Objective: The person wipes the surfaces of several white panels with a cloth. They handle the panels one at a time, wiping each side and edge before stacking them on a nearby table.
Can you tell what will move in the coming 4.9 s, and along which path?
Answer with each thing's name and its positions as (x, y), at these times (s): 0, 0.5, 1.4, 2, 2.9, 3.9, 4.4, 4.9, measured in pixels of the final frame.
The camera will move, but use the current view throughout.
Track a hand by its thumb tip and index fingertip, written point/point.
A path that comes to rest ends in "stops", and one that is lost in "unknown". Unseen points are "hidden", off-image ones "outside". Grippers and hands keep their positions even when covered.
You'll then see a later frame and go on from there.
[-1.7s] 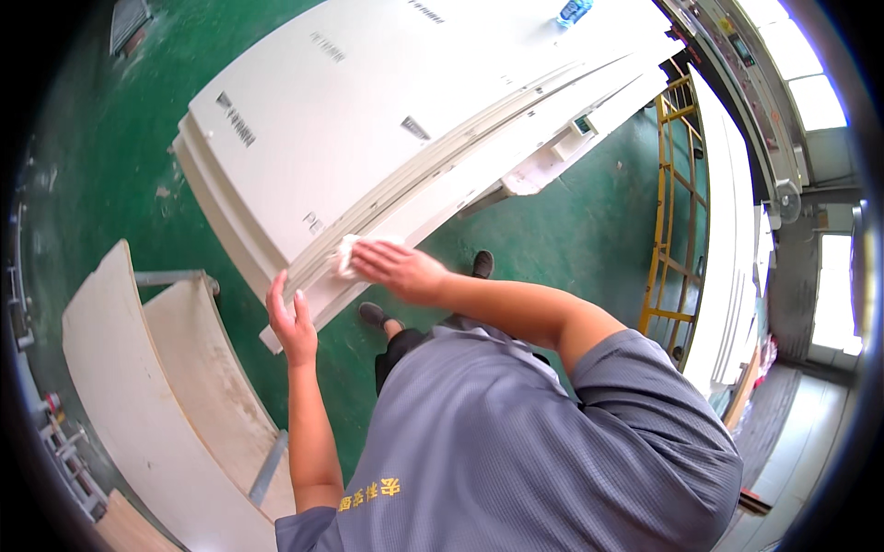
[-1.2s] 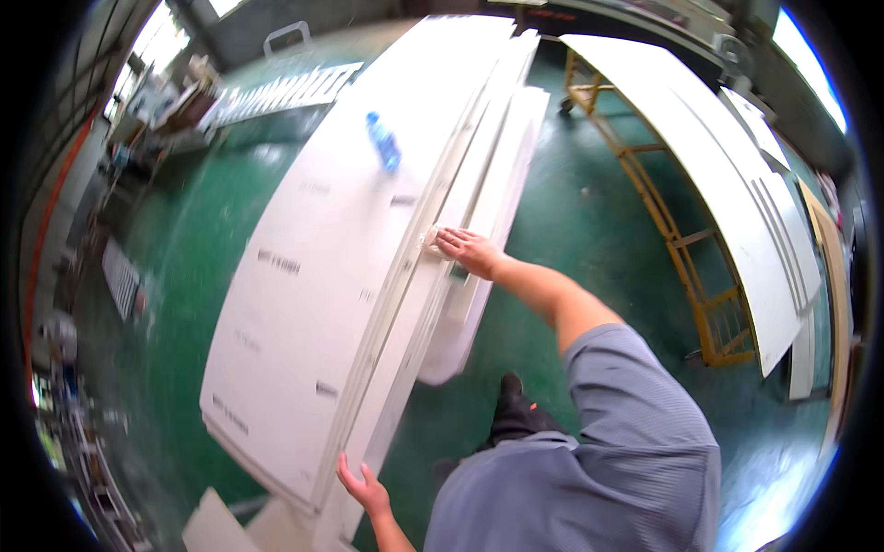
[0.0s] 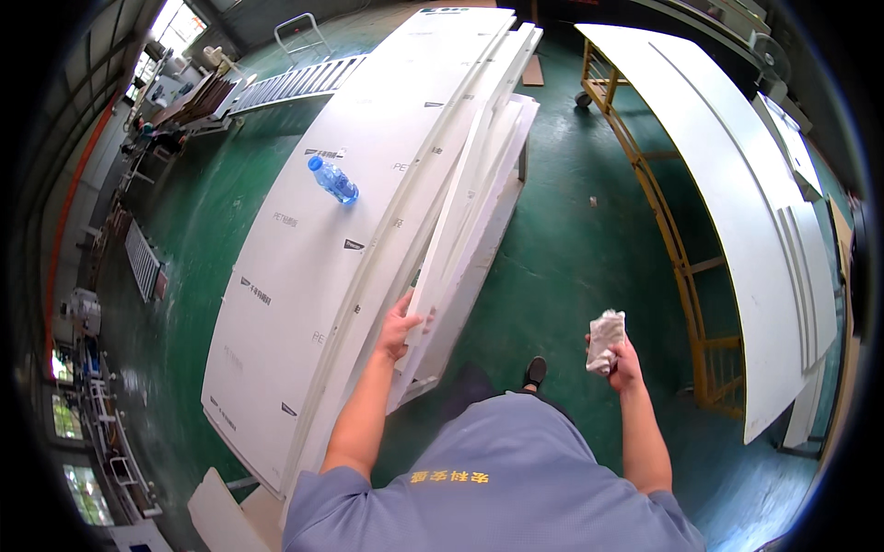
white wiping cloth: (605, 341) (495, 228) (402, 250) (462, 114) (450, 145) (427, 207) (370, 318) (375, 331)
narrow white panel with small label: (450, 221) (430, 219) (449, 226) (448, 237) (451, 242) (443, 262) (447, 249) (445, 242)
left hand: (422, 318)/(420, 290) (393, 307)/(390, 293) (398, 331)/(373, 308) (398, 343)/(374, 320) (396, 347)/(372, 325) (390, 351)/(362, 332) (390, 347)/(365, 337) (392, 342)/(366, 334)
right hand: (608, 348)/(604, 320) (504, 234)/(488, 210) (414, 275)/(393, 243) (447, 131)/(461, 104) (442, 173)/(445, 144) (443, 239)/(417, 220) (403, 337)/(366, 316) (411, 345)/(374, 331)

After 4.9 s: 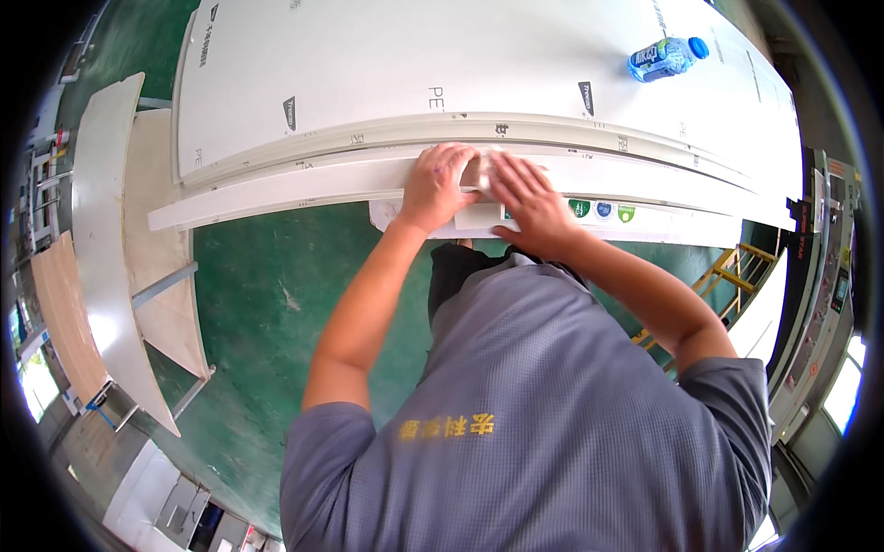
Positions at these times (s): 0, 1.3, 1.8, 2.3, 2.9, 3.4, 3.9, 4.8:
white wiping cloth: (489, 171) (497, 174) (566, 151) (664, 167) (739, 193) (707, 250) (715, 232) (729, 184)
narrow white panel with small label: (594, 175) (603, 179) (619, 178) (639, 188) (618, 179) (648, 160) (644, 183) (632, 190)
left hand: (480, 192)/(474, 155) (482, 192)/(479, 153) (465, 194)/(468, 153) (539, 199)/(551, 151) (529, 192)/(546, 148) (580, 154)/(593, 138) (597, 177)/(597, 153) (572, 205)/(591, 164)
right hand: (495, 230)/(489, 171) (513, 227)/(495, 180) (550, 198)/(570, 147) (643, 195)/(662, 161) (738, 205)/(744, 192) (715, 252)/(713, 242) (713, 242)/(716, 229) (710, 187)/(737, 181)

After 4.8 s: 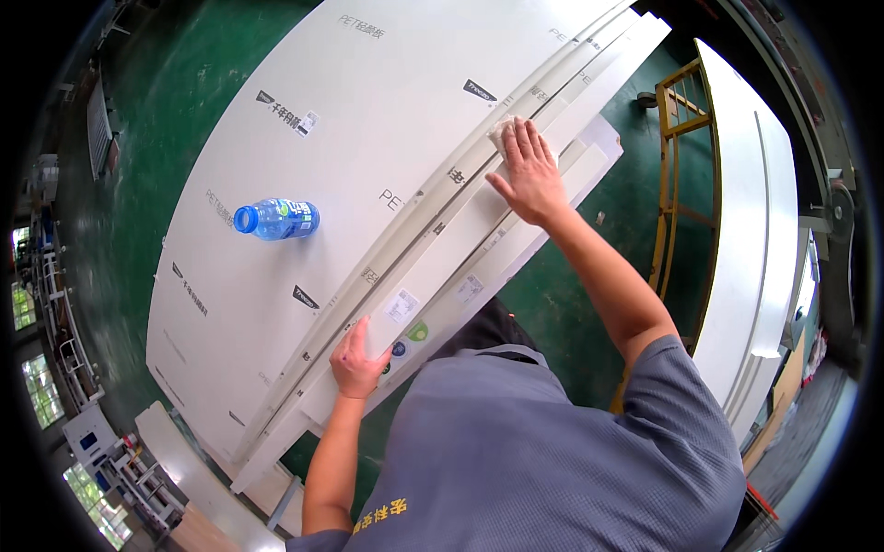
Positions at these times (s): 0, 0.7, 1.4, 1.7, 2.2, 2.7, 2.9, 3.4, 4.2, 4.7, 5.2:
white wiping cloth: (507, 138) (467, 177) (329, 361) (331, 359) (323, 393) (407, 306) (477, 219) (568, 201) (452, 306) (569, 242) (487, 166)
narrow white panel with small label: (432, 270) (408, 297) (382, 321) (379, 321) (374, 330) (392, 311) (396, 303) (339, 263) (350, 237) stops
narrow white panel with green and blue stickers: (471, 287) (471, 287) (471, 287) (471, 287) (471, 287) (471, 287) (471, 287) (471, 287) (474, 282) (475, 292) (426, 265)
left hand: (388, 349)/(364, 317) (340, 405)/(312, 387) (343, 391)/(315, 382) (342, 395)/(313, 384) (330, 392)/(309, 384) (337, 399)/(297, 379) (377, 362)/(332, 326) (327, 310)/(301, 287) (413, 380)/(411, 362) (400, 380)/(388, 357) (371, 355)/(348, 329)
right hand: (490, 173)/(510, 121) (470, 210)/(461, 164) (361, 386)/(325, 356) (365, 379)/(325, 357) (358, 417)/(323, 399) (432, 320)/(396, 315) (503, 237)/(471, 218) (575, 216)/(567, 186) (471, 317)/(446, 301) (580, 264)/(581, 226) (492, 195)/(491, 151)

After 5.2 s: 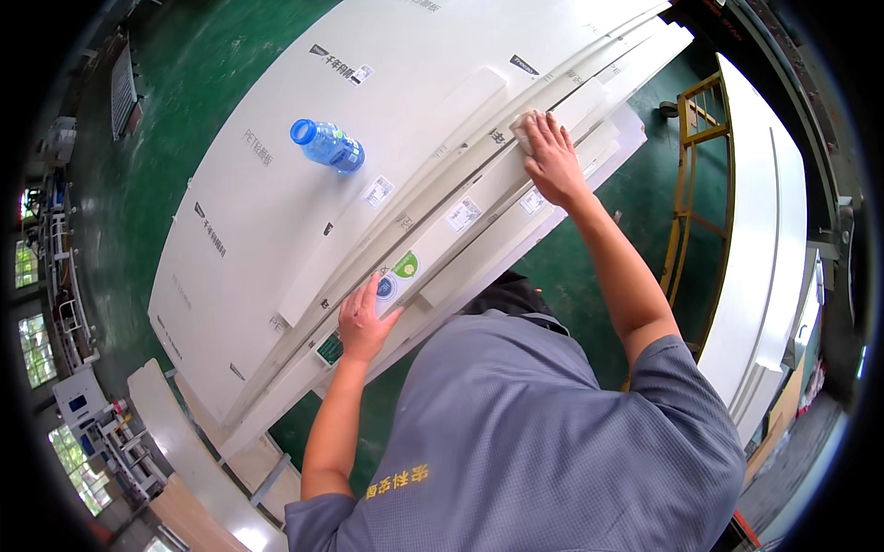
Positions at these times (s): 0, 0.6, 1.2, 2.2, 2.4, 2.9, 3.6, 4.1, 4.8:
white wiping cloth: (526, 131) (458, 186) (557, 88) (479, 151) (435, 227) (406, 236) (347, 294) (335, 342) (552, 240)
narrow white panel with green and blue stickers: (463, 215) (461, 225) (482, 208) (458, 223) (455, 224) (451, 231) (438, 238) (439, 237) (463, 221)
left hand: (393, 307)/(375, 276) (390, 318)/(372, 286) (383, 328)/(363, 298) (388, 325)/(360, 289) (351, 360)/(326, 335) (356, 351)/(333, 333) (355, 348)/(329, 336) (347, 344)/(331, 333) (419, 289)/(411, 254)
right hand: (530, 158)/(531, 118) (462, 217)/(469, 164) (528, 116)/(554, 80) (484, 181)/(484, 132) (420, 286)/(393, 237) (408, 262)/(409, 217) (362, 320)/(339, 278) (358, 357)/(324, 332) (555, 253)/(552, 216)

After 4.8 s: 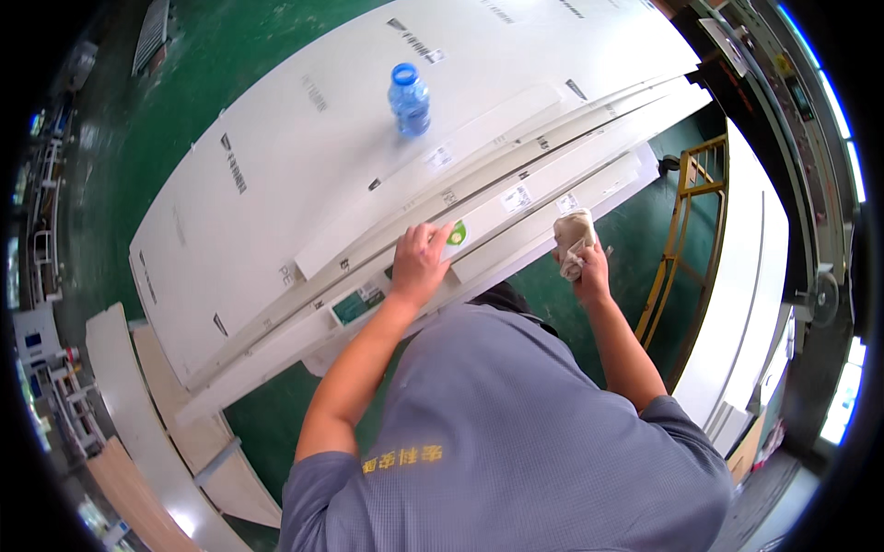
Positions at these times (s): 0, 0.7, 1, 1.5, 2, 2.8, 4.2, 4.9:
white wiping cloth: (573, 241) (578, 187) (474, 195) (535, 145) (619, 113) (457, 213) (450, 233) (564, 148)
narrow white panel with green and blue stickers: (500, 208) (493, 201) (513, 195) (503, 205) (519, 200) (458, 238) (465, 227) (430, 173)
left hand: (446, 264)/(449, 226) (432, 268)/(429, 229) (424, 274)/(421, 235) (414, 286)/(415, 246) (416, 285)/(417, 245) (351, 329)/(332, 306) (356, 321)/(329, 293) (385, 223)/(372, 194)
right hand: (576, 252)/(575, 221) (584, 218)/(587, 176) (459, 228)/(473, 185) (517, 177)/(537, 138) (604, 118)/(629, 108) (462, 247)/(455, 198) (480, 244)/(446, 224) (569, 164)/(566, 130)

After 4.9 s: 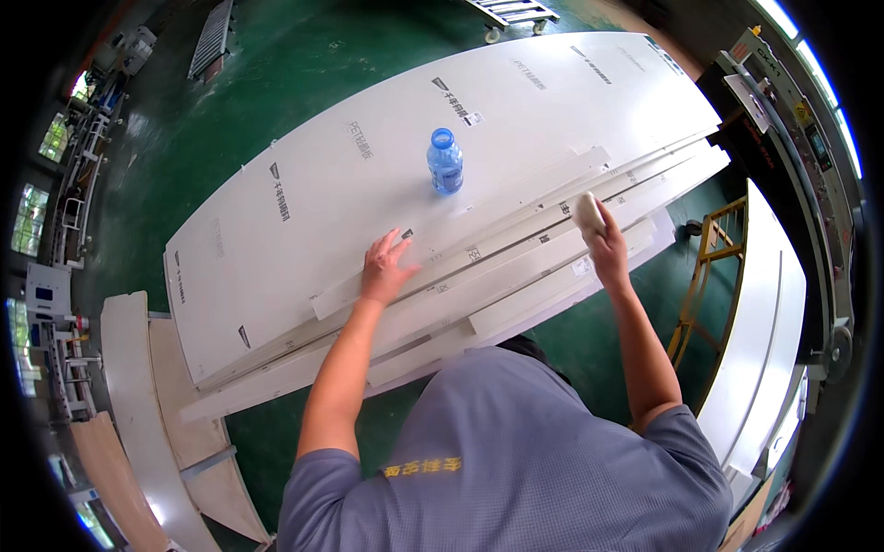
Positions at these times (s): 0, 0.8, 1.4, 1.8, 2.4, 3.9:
white wiping cloth: (587, 215) (482, 78) (505, 92) (511, 268) (631, 305) (622, 195)
narrow white panel with barcode label: (573, 272) (573, 272) (573, 272) (573, 272) (569, 278) (540, 261)
blue plastic bottle: (445, 163) (485, 122) (500, 136) stops
left hand: (416, 269)/(408, 240) (423, 321)/(409, 303) (423, 332)/(411, 307) (428, 331)/(423, 304) (519, 334)/(536, 303) (419, 340)/(411, 305)
right hand: (590, 231)/(590, 198) (473, 79)/(480, 78) (494, 89)/(502, 87) (515, 281)/(510, 262) (644, 295)/(633, 289) (610, 204)/(625, 187)

